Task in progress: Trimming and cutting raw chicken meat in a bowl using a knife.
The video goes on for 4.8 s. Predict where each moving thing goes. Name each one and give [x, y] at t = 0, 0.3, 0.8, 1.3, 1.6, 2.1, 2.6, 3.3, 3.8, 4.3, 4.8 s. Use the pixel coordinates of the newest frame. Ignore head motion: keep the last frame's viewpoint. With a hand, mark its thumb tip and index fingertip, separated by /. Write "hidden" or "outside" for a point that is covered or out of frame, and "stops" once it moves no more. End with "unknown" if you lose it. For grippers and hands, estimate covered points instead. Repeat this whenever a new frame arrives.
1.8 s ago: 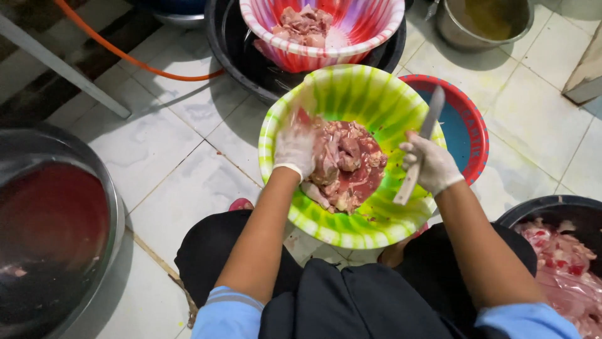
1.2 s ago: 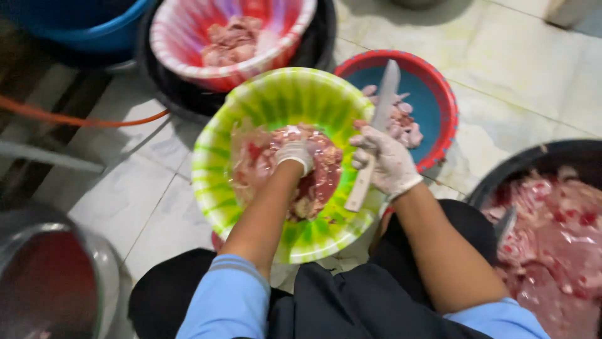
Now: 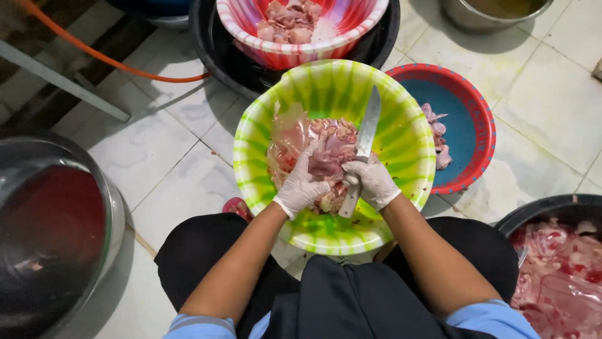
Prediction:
kitchen knife with pale handle: [362, 153] [357, 154] [324, 164] [326, 162] [383, 152] [401, 144] [400, 136] [363, 164] [358, 171] [371, 145] [498, 119]
small dark raw chicken piece: [328, 162] [336, 166] [321, 167] [324, 166] [326, 172] [328, 93] [331, 22] stops
raw chicken drumstick: hidden hidden hidden hidden hidden hidden hidden [334, 164] [325, 160] [337, 158] [450, 89]
left hand: [331, 183]/[320, 142] [334, 175]/[328, 161] [332, 171]/[328, 161] [334, 172]/[331, 152] [329, 175]/[325, 159] [357, 127]/[354, 126] [353, 152]/[324, 154] [343, 165]/[341, 160] [325, 165]/[339, 161] [332, 178]/[326, 150] [319, 173]/[320, 156]
right hand: [342, 165]/[349, 162] [341, 165]/[340, 155] [331, 171]/[330, 146] [335, 168]/[335, 143] [382, 140]/[380, 126] [401, 129]/[400, 116] [402, 130]/[401, 117] [347, 163]/[356, 135] [350, 153]/[350, 139] [353, 155]/[351, 149] [461, 112]/[488, 104]

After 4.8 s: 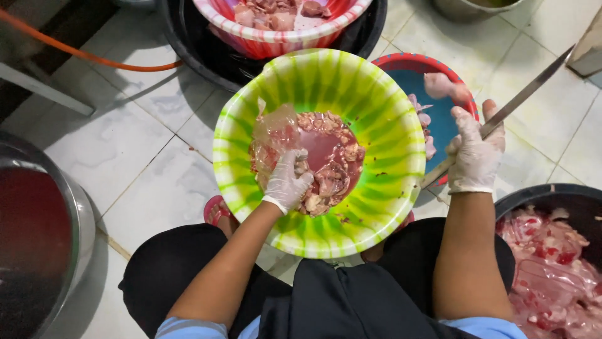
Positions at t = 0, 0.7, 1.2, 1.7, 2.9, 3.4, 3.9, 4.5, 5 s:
kitchen knife with pale handle: [494, 121] [463, 128] [443, 131] [362, 166] [350, 178] [378, 186] [383, 203] [388, 149] [390, 148]
raw chicken piece: hidden hidden hidden [332, 163] [320, 151] [307, 156] [331, 160] [325, 85] [299, 23]
left hand: [307, 175]/[308, 157] [344, 194]/[329, 171] [336, 191]/[337, 177] [330, 171]/[331, 161] [327, 158]/[324, 156] [304, 164]/[302, 162] [319, 156]/[315, 169] [316, 93]/[310, 101] [327, 69]/[321, 64]
right hand: [456, 113]/[482, 104] [428, 127]/[439, 119] [416, 129]/[420, 123] [360, 153]/[353, 141] [340, 150]/[341, 142] [360, 144]/[356, 149] [351, 172]/[351, 140] [390, 133]/[384, 121] [394, 132]/[387, 122]

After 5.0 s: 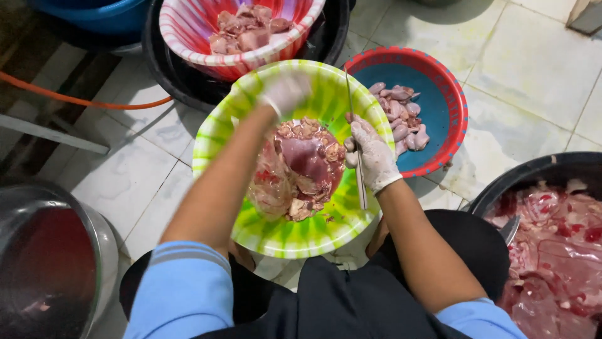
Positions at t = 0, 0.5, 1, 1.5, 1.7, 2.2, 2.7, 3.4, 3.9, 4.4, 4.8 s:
kitchen knife with pale handle: [356, 139] [353, 147] [331, 159] [323, 194] [319, 189] [333, 183] [328, 157] [345, 135] [338, 144] [338, 150] [325, 194]
clear plastic bag: [269, 181] [269, 181] [269, 181] [269, 181] [269, 181] [269, 181] [269, 181] [269, 181] [261, 162] [260, 165] [245, 163]
raw chicken piece: hidden hidden [300, 177] [290, 169] [286, 170] [288, 164] [283, 183] hidden hidden hidden hidden
raw chicken piece with skin: hidden hidden hidden hidden hidden hidden hidden hidden hidden [306, 196] [294, 183]
left hand: [288, 76]/[283, 71] [312, 197]/[313, 188] [302, 188]/[303, 172] [298, 179]/[296, 168] [297, 178]/[294, 167] [289, 179]/[286, 170] [291, 180]/[292, 169] [281, 79]/[286, 81] [310, 202]/[306, 189] [309, 196]/[308, 195] [297, 192]/[298, 174]
right hand: [355, 124]/[349, 115] [347, 127]/[346, 119] [325, 148]/[317, 146] [303, 177]/[301, 158] [299, 177]/[300, 156] [305, 157]/[305, 145] [323, 157]/[331, 148] [344, 140]/[347, 129] [333, 146]/[337, 136] [329, 147]/[332, 136] [302, 179]/[299, 159]

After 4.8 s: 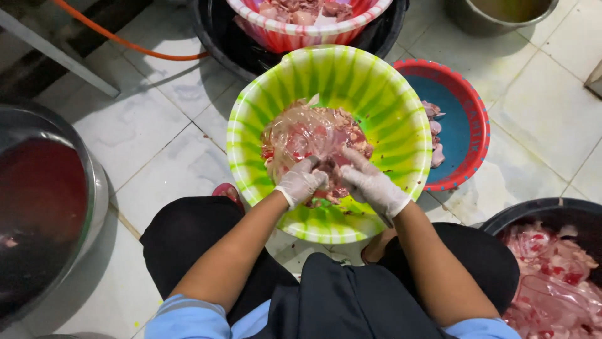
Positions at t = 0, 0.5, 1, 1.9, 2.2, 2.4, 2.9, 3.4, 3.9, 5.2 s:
kitchen knife with pale handle: [362, 188] [331, 163] [377, 186] [344, 174] [340, 166] [344, 160] [352, 154] [363, 174] [355, 163] [358, 154]
clear plastic bag: [303, 137] [276, 131] stops
raw chicken piece with skin: [329, 171] [319, 171] [330, 166] [331, 162] [330, 173] [336, 171] [340, 163] [309, 149] [324, 155] [337, 159]
left hand: [330, 181]/[331, 164] [330, 175]/[333, 164] [323, 171]/[329, 161] [330, 166]/[328, 155] [334, 171]/[331, 167] [343, 172]/[338, 167] [349, 167]/[352, 159] [313, 154]/[318, 130] [325, 161]/[327, 141] [328, 165]/[330, 166]
right hand: [345, 168]/[342, 149] [332, 170]/[338, 148] [359, 149]/[360, 142] [339, 174]/[340, 147] [340, 172]/[342, 155] [344, 162]/[348, 154] [351, 131]/[346, 143] [350, 140]/[356, 145] [336, 160]/[341, 162] [334, 165]/[344, 146]

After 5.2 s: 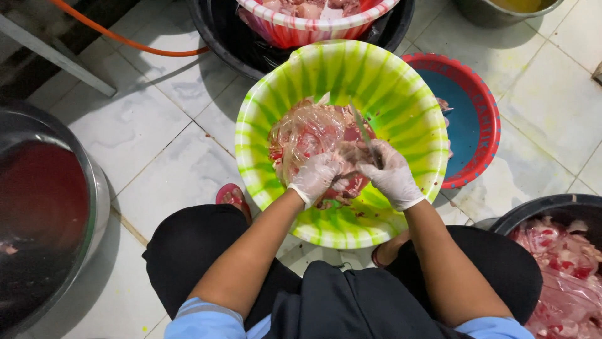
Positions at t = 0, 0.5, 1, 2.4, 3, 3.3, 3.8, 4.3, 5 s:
kitchen knife with pale handle: [373, 155] [382, 153] [380, 148] [357, 170] [363, 178] [387, 146] [360, 191] [401, 183] [405, 149]
raw chicken piece with skin: [350, 160] [352, 152] [348, 158] [335, 159] [332, 158] [329, 154] [328, 145] [333, 150] hidden
left hand: [340, 166]/[342, 167] [338, 168]/[346, 153] [337, 155]/[349, 147] [332, 167]/[333, 160] [330, 162]/[331, 153] [328, 158]/[329, 145] [321, 150]/[322, 141] [337, 161]/[335, 150] [341, 76]/[348, 69]
right hand: [349, 167]/[358, 147] [361, 162]/[364, 136] [358, 166]/[363, 141] [355, 158]/[344, 149] [353, 156]/[345, 149] [383, 134]/[372, 127] [345, 163]/[344, 148] [389, 163]/[406, 122] [398, 163]/[407, 138]

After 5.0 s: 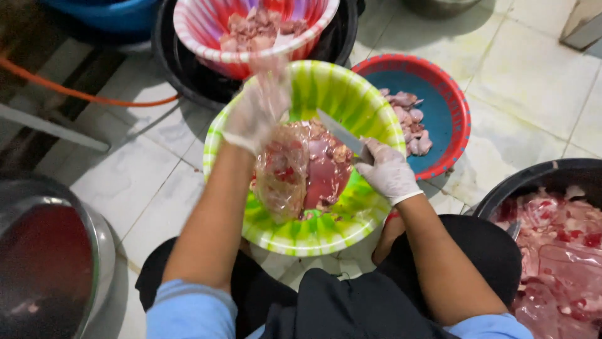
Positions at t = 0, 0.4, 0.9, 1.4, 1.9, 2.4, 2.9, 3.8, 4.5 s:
kitchen knife with pale handle: [362, 153] [366, 151] [362, 153] [362, 148] [371, 143] [361, 147] [323, 180] [333, 182] [329, 172]
clear plastic bag: [280, 174] [273, 164] [268, 152] [272, 148] [270, 153] [268, 163] [261, 156] stops
raw chicken piece: hidden hidden hidden hidden hidden [288, 173] [294, 170] [295, 161] [298, 164]
left hand: [275, 101]/[282, 93] [298, 183]/[305, 165] [271, 175]/[264, 156] [285, 167]/[282, 151] [313, 162]/[317, 154] [285, 155]/[290, 155] [279, 154]/[285, 162] [304, 168]/[302, 150] [310, 169]/[303, 154]
right hand: [358, 167]/[362, 141] [358, 161]/[364, 146] [355, 164]/[358, 144] [351, 159]/[356, 142] [359, 151]/[367, 141] [355, 139]/[350, 141] [319, 173]/[312, 158] [318, 169]/[320, 146] [318, 163]/[315, 144]

